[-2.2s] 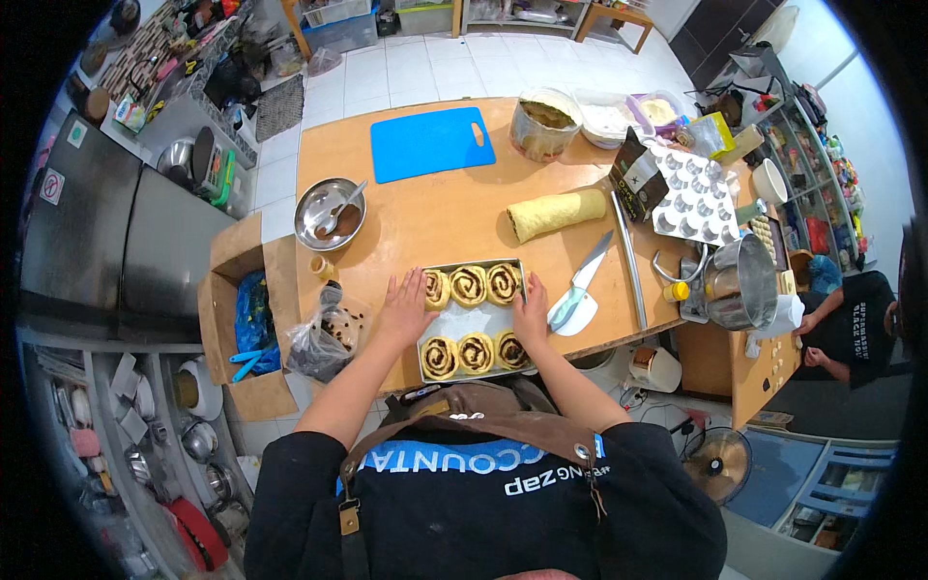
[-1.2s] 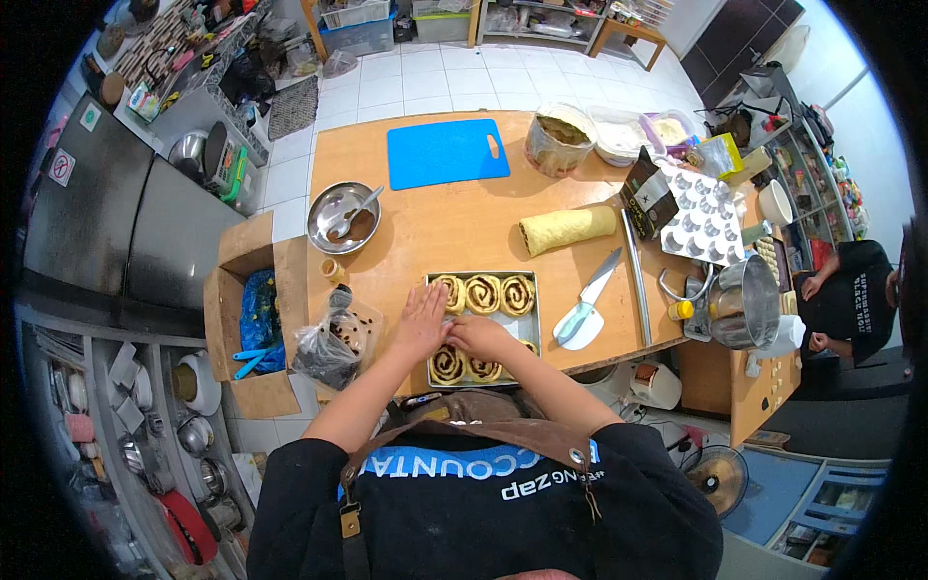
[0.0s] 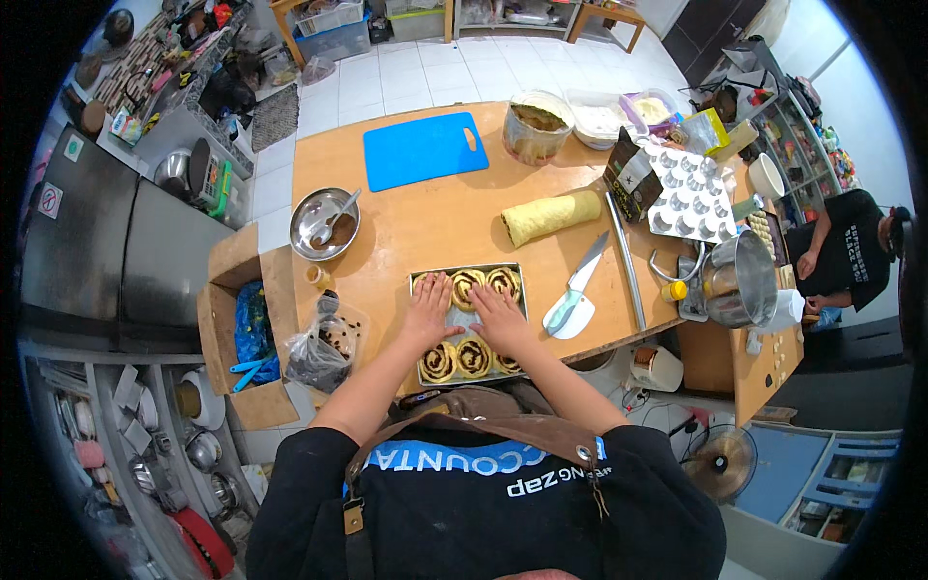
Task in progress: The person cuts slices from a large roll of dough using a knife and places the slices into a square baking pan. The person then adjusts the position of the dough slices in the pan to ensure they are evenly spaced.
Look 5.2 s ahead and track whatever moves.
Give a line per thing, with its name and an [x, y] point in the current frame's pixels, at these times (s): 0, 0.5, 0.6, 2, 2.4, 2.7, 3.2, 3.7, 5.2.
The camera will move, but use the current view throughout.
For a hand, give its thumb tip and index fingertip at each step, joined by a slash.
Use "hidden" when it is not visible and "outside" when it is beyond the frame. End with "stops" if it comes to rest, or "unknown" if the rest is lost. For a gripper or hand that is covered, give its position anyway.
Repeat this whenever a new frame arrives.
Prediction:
left hand: [463, 328]/[447, 279] [455, 322]/[443, 275] [449, 317]/[445, 272] [459, 327]/[442, 277] [463, 328]/[444, 277] [460, 326]/[436, 278] [463, 332]/[437, 282] [461, 327]/[445, 279] [349, 398]/[302, 371]
right hand: [471, 324]/[472, 291] [471, 330]/[466, 317] [469, 329]/[465, 316] [496, 317]/[495, 310] [473, 317]/[471, 299] [460, 327]/[467, 284] [471, 318]/[484, 274] [450, 325]/[459, 279] [426, 314]/[428, 270]

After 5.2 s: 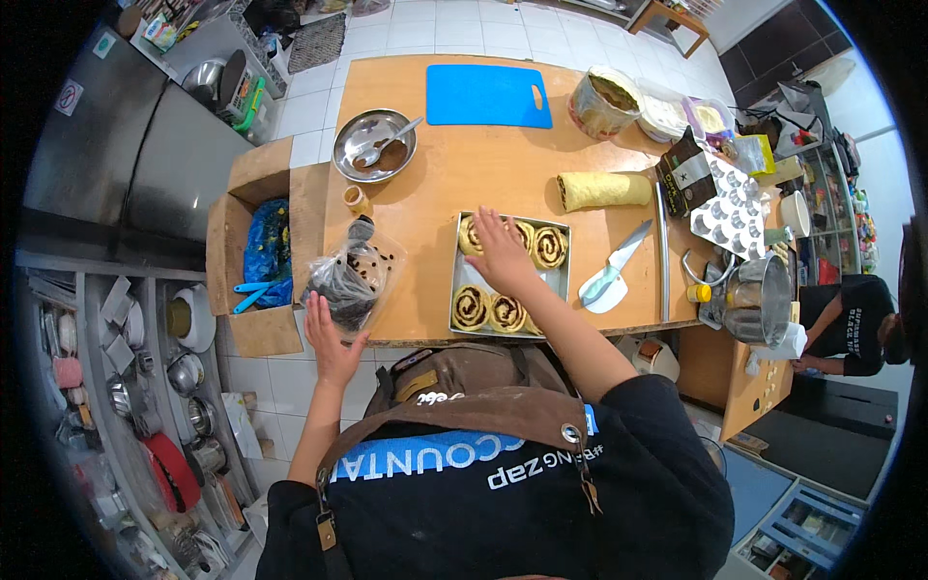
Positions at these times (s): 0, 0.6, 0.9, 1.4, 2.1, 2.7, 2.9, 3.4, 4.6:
left hand: [367, 333]/[322, 297] [422, 319]/[403, 271] [487, 325]/[502, 271] [511, 357]/[539, 320] [522, 358]/[548, 328] [538, 294]/[542, 244] [539, 298]/[541, 245] [521, 288]/[517, 232] [516, 287]/[510, 222]
right hand: [467, 259]/[479, 214] [489, 280]/[504, 246] [501, 326]/[506, 265] [589, 300]/[620, 277] [585, 305]/[606, 286] [545, 284]/[559, 251] [547, 275]/[561, 243] [537, 282]/[552, 245] [511, 277]/[529, 235]

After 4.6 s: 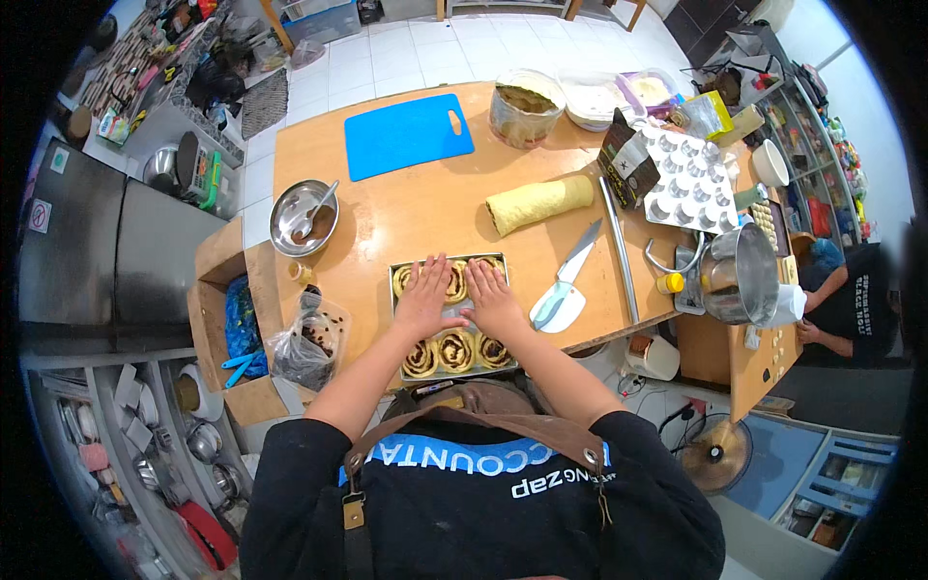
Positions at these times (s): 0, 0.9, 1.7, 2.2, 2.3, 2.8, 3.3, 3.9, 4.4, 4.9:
left hand: [465, 323]/[445, 261] [446, 321]/[410, 272] [445, 371]/[436, 332] [443, 339]/[422, 286] [439, 337]/[417, 284] [444, 324]/[419, 270] [456, 324]/[440, 273] [501, 325]/[497, 272] [470, 308]/[439, 257] [444, 364]/[435, 311]
right hand: [461, 313]/[469, 268] [468, 307]/[485, 261] [445, 344]/[445, 325] [448, 332]/[453, 298] [448, 329]/[452, 290] [441, 316]/[443, 272] [454, 308]/[462, 265] [523, 333]/[545, 299] [518, 331]/[536, 293] [475, 344]/[477, 313]

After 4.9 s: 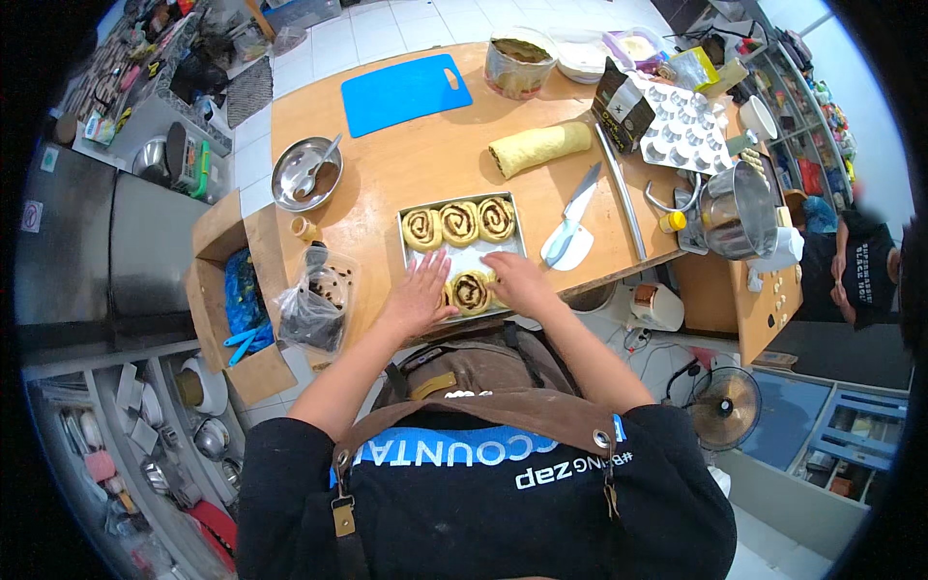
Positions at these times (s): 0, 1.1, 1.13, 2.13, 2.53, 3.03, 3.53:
left hand: [457, 311]/[444, 258] [505, 301]/[490, 244] [502, 299]/[486, 243] [446, 315]/[435, 274] [493, 308]/[501, 267] [457, 283]/[435, 251] [417, 290]/[417, 288]
right hand: [489, 285]/[488, 254] [571, 287]/[592, 251] [573, 285]/[594, 249] [514, 273]/[520, 269] [527, 277]/[535, 285] stops

